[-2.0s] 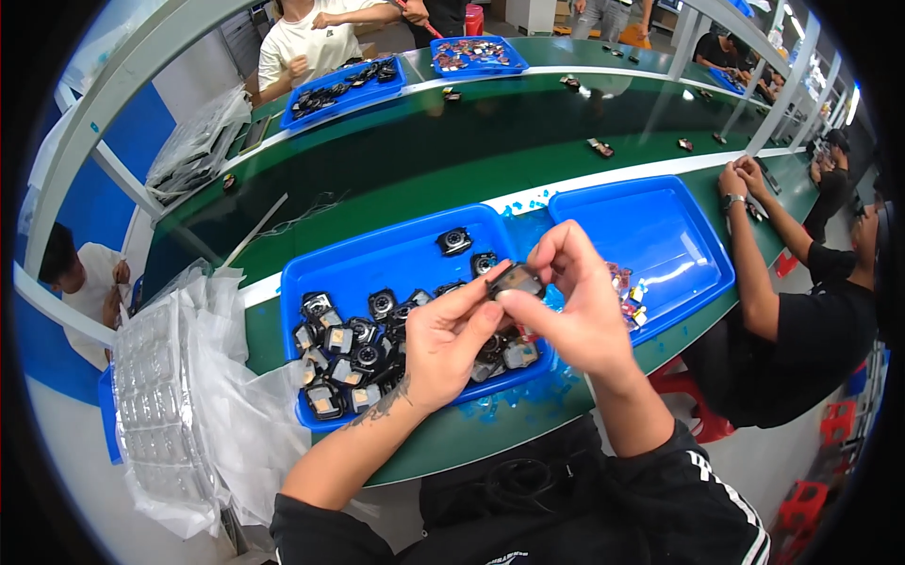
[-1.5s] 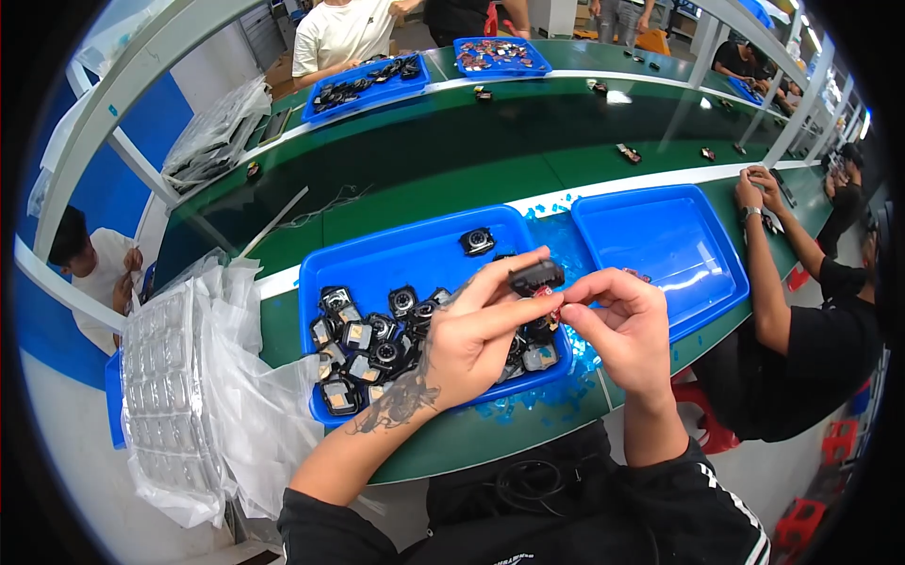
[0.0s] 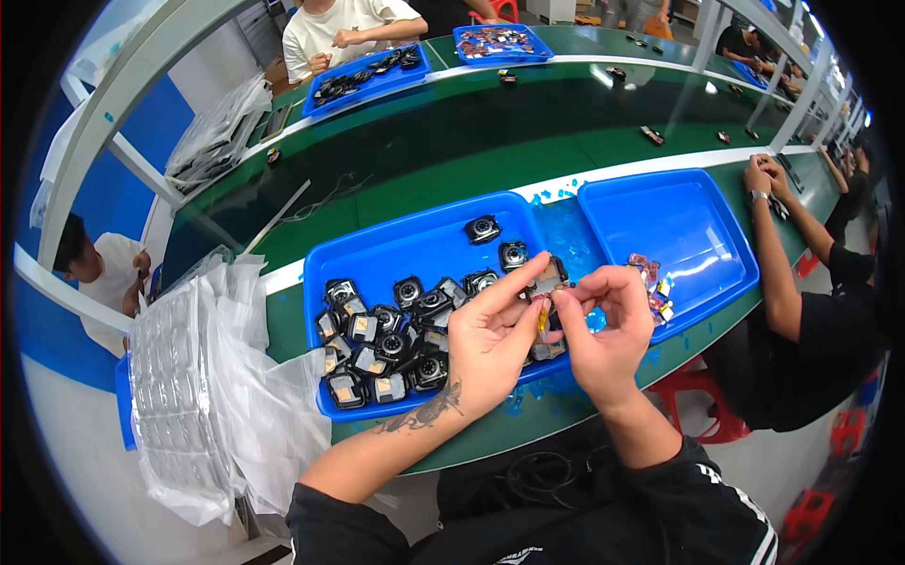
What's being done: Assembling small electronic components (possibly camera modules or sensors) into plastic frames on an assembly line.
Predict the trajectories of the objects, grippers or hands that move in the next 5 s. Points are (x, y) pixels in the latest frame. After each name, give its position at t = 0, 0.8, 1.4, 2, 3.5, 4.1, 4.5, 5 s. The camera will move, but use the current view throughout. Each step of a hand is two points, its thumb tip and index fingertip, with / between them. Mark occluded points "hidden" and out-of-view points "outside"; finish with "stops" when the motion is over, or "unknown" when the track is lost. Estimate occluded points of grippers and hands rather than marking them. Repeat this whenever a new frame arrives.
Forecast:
black plastic camera housing: (546, 278) (512, 169) (560, 156) stops
black plastic camera housing: (484, 229) (484, 229) (477, 237) (507, 292) (515, 302) (526, 276) (536, 272) (540, 276)
red circuit board with battery: (543, 308) (516, 169) (599, 150) stops
left hand: (542, 308)/(544, 257) (608, 459)/(644, 459) (574, 396)/(565, 358) (462, 268)/(504, 260) (561, 311)/(560, 313) (534, 295)/(528, 240) (544, 303)/(550, 251) (540, 310)/(550, 257)
right hand: (556, 299)/(581, 274) (522, 171)/(528, 147) (485, 251)/(479, 223) (647, 243)/(649, 225) (594, 278)/(582, 260) (571, 298)/(570, 282) (557, 293)/(557, 282) (552, 289)/(567, 286)

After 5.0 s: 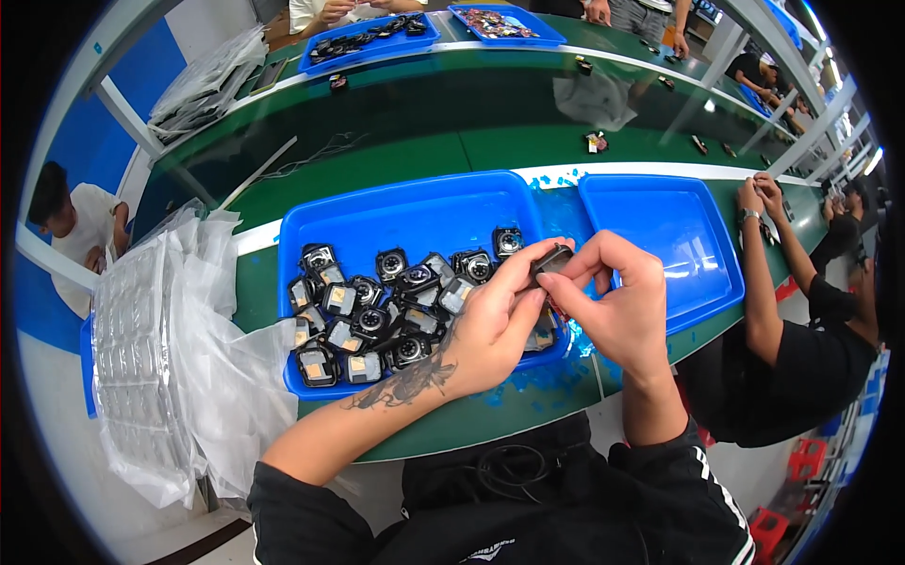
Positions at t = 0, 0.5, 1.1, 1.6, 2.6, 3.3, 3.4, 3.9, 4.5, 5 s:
black plastic camera housing: (552, 261) (556, 261) (546, 282) (555, 278) (557, 282) (522, 161) (513, 128) (527, 138) (561, 133) (561, 133)
black plastic camera housing: (508, 242) (508, 242) (508, 242) (508, 242) (508, 242) (508, 242) (508, 242) (508, 242) (508, 253) (521, 214)
red circuit board with battery: (553, 301) (562, 291) (574, 293) (579, 300) (570, 295) (524, 175) (510, 131) (520, 135) (556, 130) (556, 130)
left hand: (538, 296)/(554, 243) (537, 287)/(551, 240) (531, 293)/(555, 277) (546, 303)/(557, 288) (552, 309)/(568, 260) (543, 286)/(513, 217) (579, 362)/(582, 310) (582, 475)/(628, 462) (588, 414)/(605, 384) (445, 225)/(454, 212)
right hand: (555, 276)/(571, 275) (575, 301)/(575, 284) (578, 289)/(574, 282) (591, 296)/(605, 268) (567, 298)/(593, 274) (537, 171)/(536, 137) (518, 133)/(523, 117) (528, 141)/(541, 124) (517, 259)/(510, 236) (516, 241)/(515, 220)

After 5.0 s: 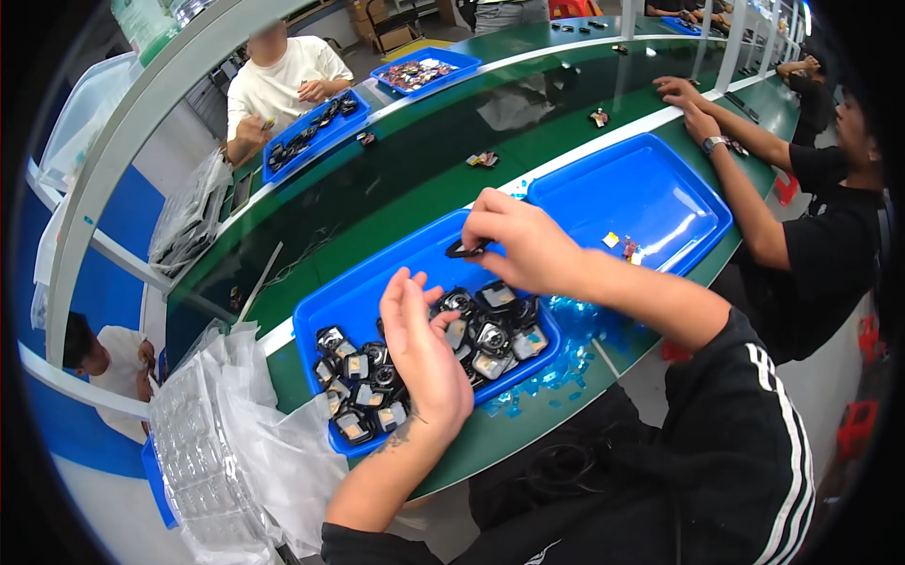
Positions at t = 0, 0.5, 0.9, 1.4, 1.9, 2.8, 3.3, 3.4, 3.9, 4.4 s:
black plastic camera housing: (467, 249) (457, 290) (490, 302) (493, 295) (488, 304) (492, 314) (507, 333) (505, 324) (502, 276) (503, 275)
red circuit board with battery: hidden hidden (616, 269) (568, 287) (526, 304) (529, 317) (533, 311) (535, 302) (509, 307) (513, 307)
left hand: (400, 286)/(411, 270) (440, 283)/(458, 273) (486, 292)/(495, 282) (547, 329)/(532, 294) (529, 321)/(525, 312) (531, 322)/(530, 317) (533, 320)/(538, 319) (526, 314)/(534, 296) (502, 301)/(501, 259) (508, 303)/(503, 261)
right hand: (477, 271)/(468, 254) (545, 251)/(537, 231) (622, 268)/(613, 255) (585, 272)/(580, 257) (538, 304)/(537, 293) (543, 306)/(542, 306) (537, 310)/(526, 302) (542, 297)/(536, 281) (520, 293)/(514, 279) (516, 288)/(512, 277)

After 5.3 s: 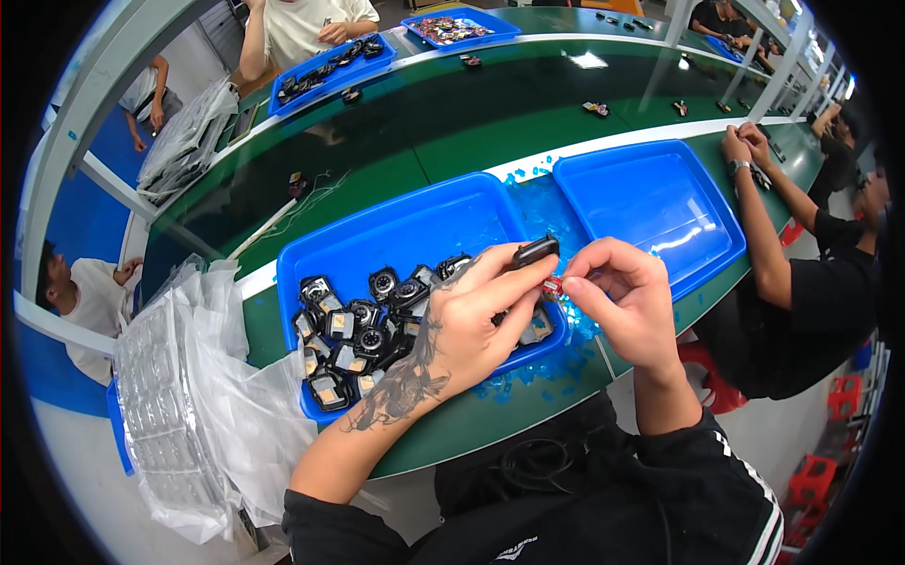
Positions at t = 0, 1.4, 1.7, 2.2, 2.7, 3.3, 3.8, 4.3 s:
black plastic camera housing: (534, 253) (492, 253) (478, 122) (516, 124) stops
black plastic camera housing: (506, 262) (506, 262) (506, 262) (506, 262) (496, 251) (498, 288) (519, 292) (525, 292)
red circuit board with battery: (553, 287) (483, 265) (468, 120) (510, 122) stops
red circuit board with battery: hidden hidden hidden hidden hidden (623, 267) (645, 269) (577, 313)
left hand: (533, 291)/(551, 256) (494, 280)/(448, 221) (602, 409)/(636, 392) (613, 422)/(658, 433) (522, 316)/(457, 263) (514, 285)/(501, 261) (541, 295)/(546, 269) (568, 334)/(568, 312)
right hand: (568, 284)/(567, 277) (497, 281)/(492, 236) (475, 135)/(488, 119) (504, 122)/(512, 106) (504, 253)/(509, 237) (635, 270)/(633, 256) (656, 261)/(646, 253) (595, 302)/(591, 297)

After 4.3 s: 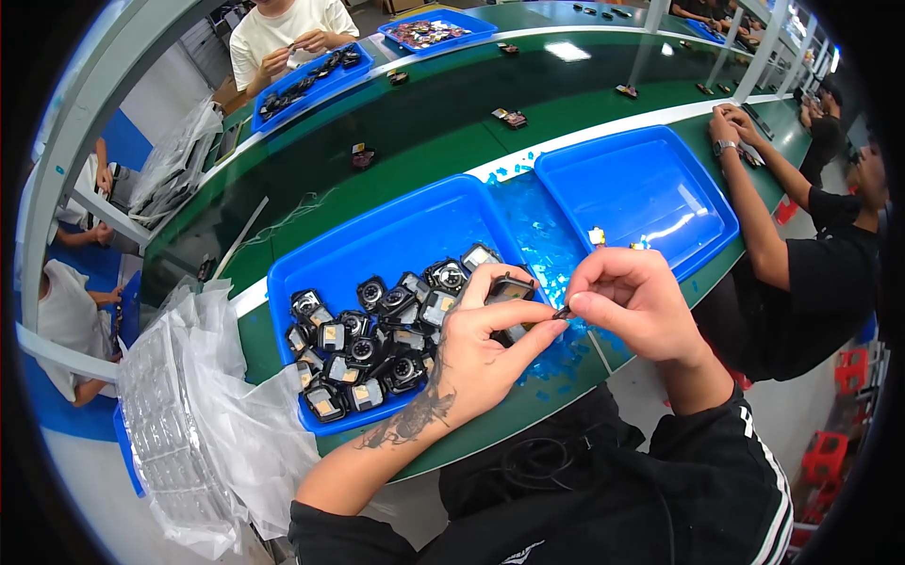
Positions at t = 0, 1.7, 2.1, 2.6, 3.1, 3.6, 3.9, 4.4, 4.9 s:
black plastic camera housing: (508, 294) (516, 273) (520, 269) (523, 282) (502, 253) (507, 276) (512, 286) (511, 283) (518, 289)
red circuit board with battery: (561, 312) (525, 299) (532, 302) (538, 320) (522, 297) (537, 305) (547, 311) (541, 307) (542, 295)
left hand: (555, 333)/(553, 311) (515, 292)/(507, 244) (514, 302)/(510, 249) (519, 317)/(515, 259) (495, 276)/(485, 225) (515, 309)/(531, 276) (527, 322)/(537, 298) (528, 317)/(535, 302) (525, 313)/(535, 264)
right hand: (578, 299)/(574, 295) (541, 288)/(543, 279) (537, 290)/(539, 283) (533, 293)/(556, 289) (534, 317)/(537, 285) (552, 305)/(553, 291) (562, 302)/(563, 298) (545, 312)/(547, 277) (549, 296)/(548, 248)

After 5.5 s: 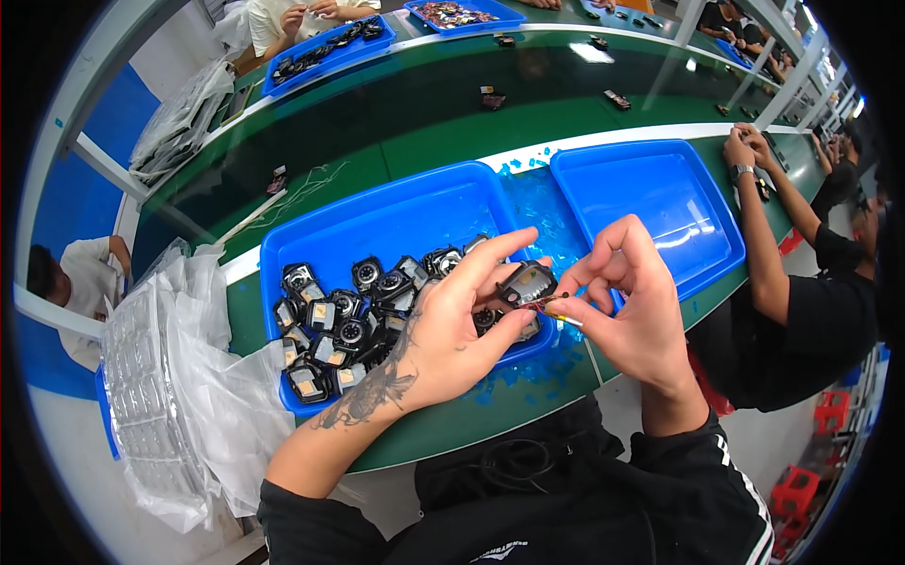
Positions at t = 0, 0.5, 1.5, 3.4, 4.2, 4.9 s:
black plastic camera housing: (526, 285) (526, 281) (483, 122) (544, 111) stops
black plastic camera housing: (482, 253) (482, 253) (482, 253) (466, 251) (517, 280) (491, 273)
red circuit board with battery: (552, 302) (546, 297) (480, 124) (542, 106) stops
red circuit board with battery: hidden hidden hidden (639, 283) (558, 301) (530, 279)
left hand: (527, 317)/(526, 235) (522, 305)/(528, 260) unknown
right hand: (557, 302)/(592, 266) (541, 299)/(570, 257) (480, 140)/(479, 129) (637, 276)/(634, 261) (560, 298)/(572, 289) (572, 249)/(570, 231)

